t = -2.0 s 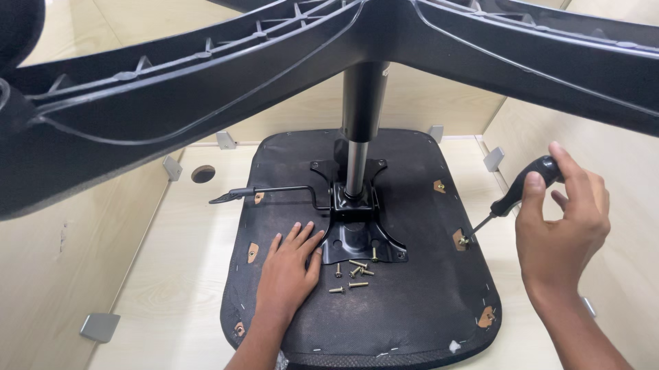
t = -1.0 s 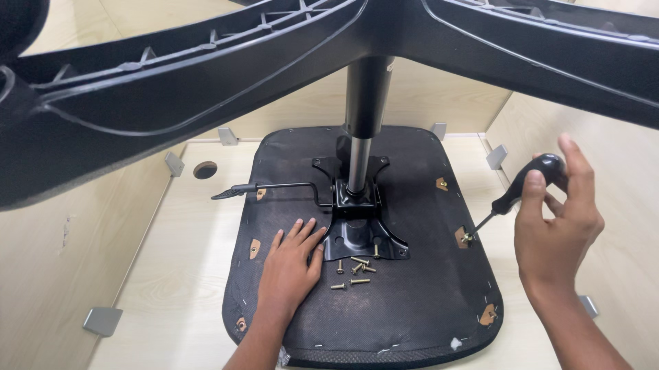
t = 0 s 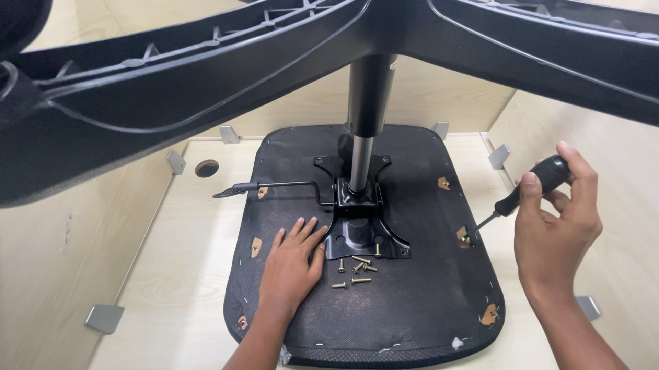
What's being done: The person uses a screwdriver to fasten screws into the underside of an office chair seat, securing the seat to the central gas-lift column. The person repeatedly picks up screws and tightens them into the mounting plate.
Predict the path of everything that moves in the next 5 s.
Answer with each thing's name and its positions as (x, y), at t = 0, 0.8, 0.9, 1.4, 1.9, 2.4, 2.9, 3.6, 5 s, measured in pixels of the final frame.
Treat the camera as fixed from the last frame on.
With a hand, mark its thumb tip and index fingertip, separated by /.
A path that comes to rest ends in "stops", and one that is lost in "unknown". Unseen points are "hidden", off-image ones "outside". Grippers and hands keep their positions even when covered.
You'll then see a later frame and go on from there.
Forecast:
black-handled screwdriver: (518, 194) (516, 200) (508, 201) (452, 219) (431, 227) (439, 227) (479, 218) (489, 208) (484, 169)
brass screw: (466, 238) (438, 243) (425, 245) (368, 258) hidden hidden hidden hidden (348, 260)
left hand: (320, 245)/(324, 227) (324, 244)/(320, 220) (329, 246)/(320, 219) (348, 269)/(339, 239) (358, 268)/(356, 255) (354, 265)/(353, 253) (344, 256)/(341, 250) (349, 262)/(337, 261) (339, 255)/(343, 237)
right hand: (530, 177)/(559, 148) (540, 175)/(569, 155) (532, 179)/(563, 154) (483, 198)/(500, 181) (459, 207)/(474, 192) (471, 210)/(487, 196) (515, 205)/(538, 194) (510, 193)/(543, 178) (485, 159)/(511, 147)

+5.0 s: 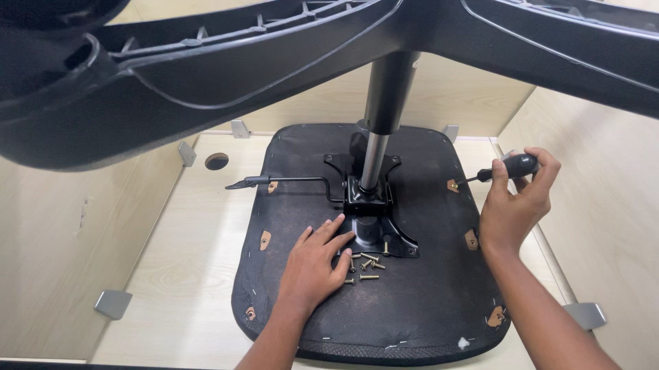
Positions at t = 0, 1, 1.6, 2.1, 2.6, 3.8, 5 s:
black-handled screwdriver: (496, 172) (492, 149) (496, 152) (491, 149) (490, 145) (488, 149) (496, 145)
right hand: (497, 162)/(524, 150) (493, 137)/(518, 106) (510, 132)/(525, 111) (503, 128)/(514, 114) (507, 125)/(511, 104) (496, 131)/(513, 115) (519, 129)/(525, 107)

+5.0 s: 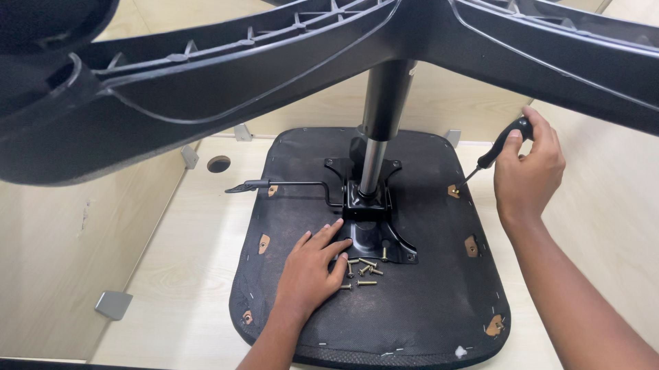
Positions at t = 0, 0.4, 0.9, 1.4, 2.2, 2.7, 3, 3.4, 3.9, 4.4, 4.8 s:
left hand: (343, 256)/(348, 244) (342, 256)/(349, 243) (344, 256)/(348, 242) (344, 254)/(350, 240) (343, 254)/(349, 242) (342, 253)/(347, 241) (342, 253)/(347, 241) (342, 254)/(346, 228) (334, 263)/(319, 206) (328, 264)/(324, 207) (331, 263)/(329, 211)
right hand: (518, 136)/(523, 114) (509, 133)/(530, 110) (505, 130)/(522, 108) (501, 127)/(516, 105) (509, 132)/(517, 111) (516, 134)/(531, 105) (502, 132)/(514, 113) (502, 130)/(512, 113) (504, 135)/(518, 118) (501, 139)/(518, 115) (513, 137)/(530, 110)

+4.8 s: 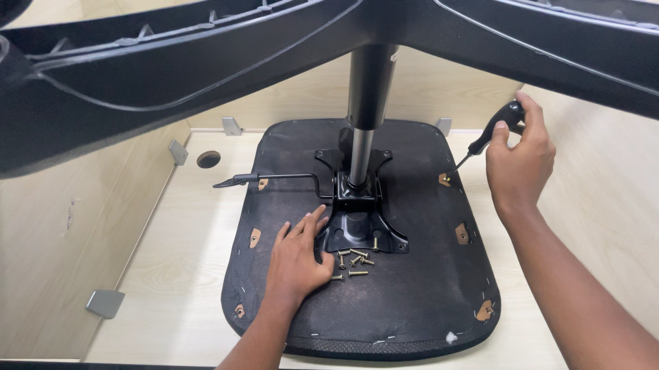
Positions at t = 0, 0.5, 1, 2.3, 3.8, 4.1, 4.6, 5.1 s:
left hand: (323, 255)/(320, 204) (323, 256)/(320, 209) (322, 256)/(320, 210) (322, 256)/(323, 215) (321, 256)/(324, 217) (321, 256)/(324, 217) (325, 239)/(318, 215) (316, 239)/(317, 218)
right hand: (502, 124)/(518, 95) (501, 124)/(514, 95) (499, 126)/(505, 104) (504, 124)/(523, 94) (501, 119)/(509, 96) (500, 122)/(515, 95) (497, 119)/(504, 101) (505, 122)/(523, 95)

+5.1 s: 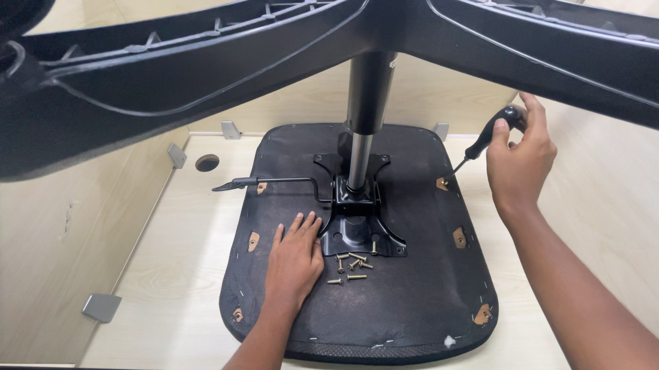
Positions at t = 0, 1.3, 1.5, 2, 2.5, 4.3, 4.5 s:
right hand: (504, 124)/(522, 97) (490, 123)/(507, 110) (504, 123)/(515, 101) (503, 127)/(524, 99) (498, 118)/(513, 100) (491, 120)/(505, 106) (502, 125)/(512, 109)

